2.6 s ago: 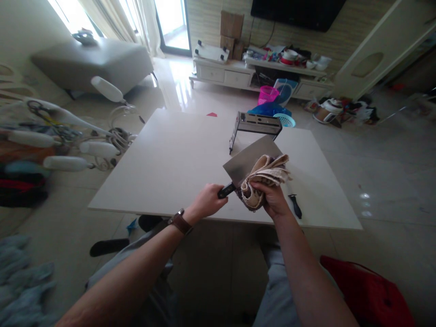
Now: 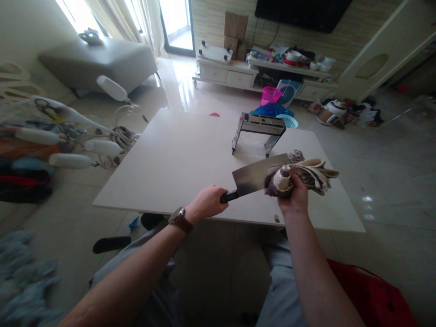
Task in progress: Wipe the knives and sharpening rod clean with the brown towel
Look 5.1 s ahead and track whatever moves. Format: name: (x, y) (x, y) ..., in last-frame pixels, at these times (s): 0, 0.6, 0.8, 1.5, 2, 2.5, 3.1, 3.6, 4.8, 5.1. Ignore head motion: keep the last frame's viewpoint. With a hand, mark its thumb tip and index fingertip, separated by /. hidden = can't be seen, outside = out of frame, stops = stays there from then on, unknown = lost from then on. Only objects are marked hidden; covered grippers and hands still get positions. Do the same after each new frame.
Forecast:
cleaver with black handle: (251, 180) (252, 175) (252, 172) (250, 167) (249, 167) (251, 178) (251, 175) (249, 168) (252, 182) (249, 181)
brown patterned towel: (298, 175) (277, 178) (270, 180) (259, 181) (259, 181) (298, 175) (277, 178) (257, 182) (292, 179) (289, 179)
left hand: (223, 202)/(223, 207) (234, 205)/(233, 209) (235, 203)/(235, 207) (235, 203)/(235, 205) (232, 201)/(233, 203) (227, 201)/(227, 205) (231, 204)/(231, 207) (233, 203)/(233, 205) (228, 207)/(228, 210) (224, 201)/(226, 199)
right hand: (288, 170)/(291, 168) (268, 175)/(272, 170) (260, 177)/(264, 172) (246, 185)/(252, 177) (248, 185)/(253, 176) (286, 171)/(292, 167) (269, 174)/(273, 170) (245, 182)/(251, 176) (281, 174)/(285, 171) (279, 175)/(285, 171)

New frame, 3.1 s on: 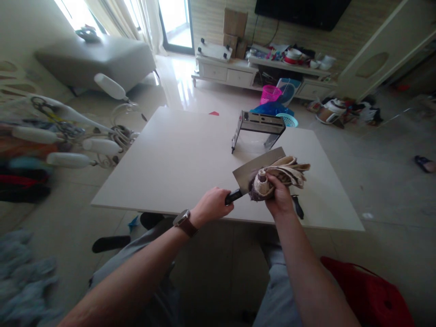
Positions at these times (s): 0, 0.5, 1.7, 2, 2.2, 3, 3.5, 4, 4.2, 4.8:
cleaver with black handle: (249, 174) (248, 167) (251, 181) (247, 180) (247, 179) (223, 149) (238, 159) (249, 164) stops
brown patterned towel: (275, 177) (255, 181) (290, 178) (287, 178) (286, 179) (293, 171) (273, 173) (259, 179) stops
left hand: (229, 203)/(229, 206) (231, 202)/(231, 204) (226, 206)/(226, 209) (222, 201)/(224, 198) (222, 196)/(222, 197) (219, 184)/(210, 187) (222, 193)/(214, 199) (228, 202)/(221, 207) (232, 199)/(225, 207) (228, 180)/(230, 197)
right hand: (267, 173)/(272, 169) (243, 182)/(250, 175) (279, 173)/(284, 170) (277, 174)/(284, 170) (277, 174)/(283, 170) (289, 170)/(291, 165) (260, 177)/(267, 171) (248, 182)/(252, 177) (248, 181)/(253, 176) (248, 180)/(255, 173)

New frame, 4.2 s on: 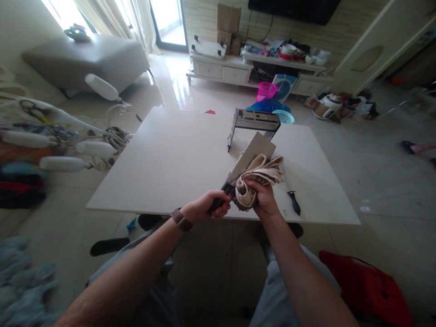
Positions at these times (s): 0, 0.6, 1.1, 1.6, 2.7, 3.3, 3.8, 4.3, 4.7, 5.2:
cleaver with black handle: (245, 163) (245, 162) (243, 160) (245, 161) (247, 164) (244, 180) (244, 180) (241, 166) stops
brown patterned towel: (255, 178) (256, 178) (254, 179) (254, 179) (260, 177) (281, 173) (282, 173) (272, 172) (274, 172) (266, 176)
left hand: (229, 198)/(222, 206) (225, 179)/(227, 196) (223, 177)/(222, 197) (228, 182)/(227, 201) (231, 183)/(224, 200) (227, 195)/(213, 204) (226, 193)/(213, 202) (222, 183)/(213, 195) (220, 181)/(212, 194) (223, 182)/(215, 195)
right hand: (245, 179)/(249, 174) (245, 179)/(251, 171) (239, 185)/(246, 176) (240, 183)/(246, 176) (248, 178)/(255, 171) (270, 170)/(277, 166) (272, 169)/(276, 165) (260, 173)/(265, 168) (263, 171)/(270, 166) (256, 175)/(259, 169)

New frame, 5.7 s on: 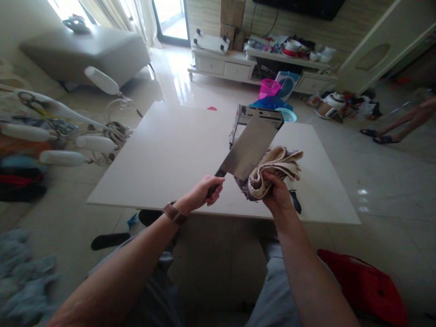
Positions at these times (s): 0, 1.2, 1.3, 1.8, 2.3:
cleaver with black handle: (244, 156) (246, 179) (247, 178) (247, 173) (246, 180)
brown patterned towel: (271, 171) (284, 172) (279, 173) (267, 177) (290, 173)
left hand: (225, 179)/(216, 192) (228, 192)/(213, 200) (230, 191)/(217, 199) (232, 187)/(219, 197) (228, 190)/(212, 200)
right hand: (262, 173)/(265, 167) (275, 168)/(279, 164) (270, 169)/(274, 165) (258, 174)/(262, 170) (281, 167)/(285, 164)

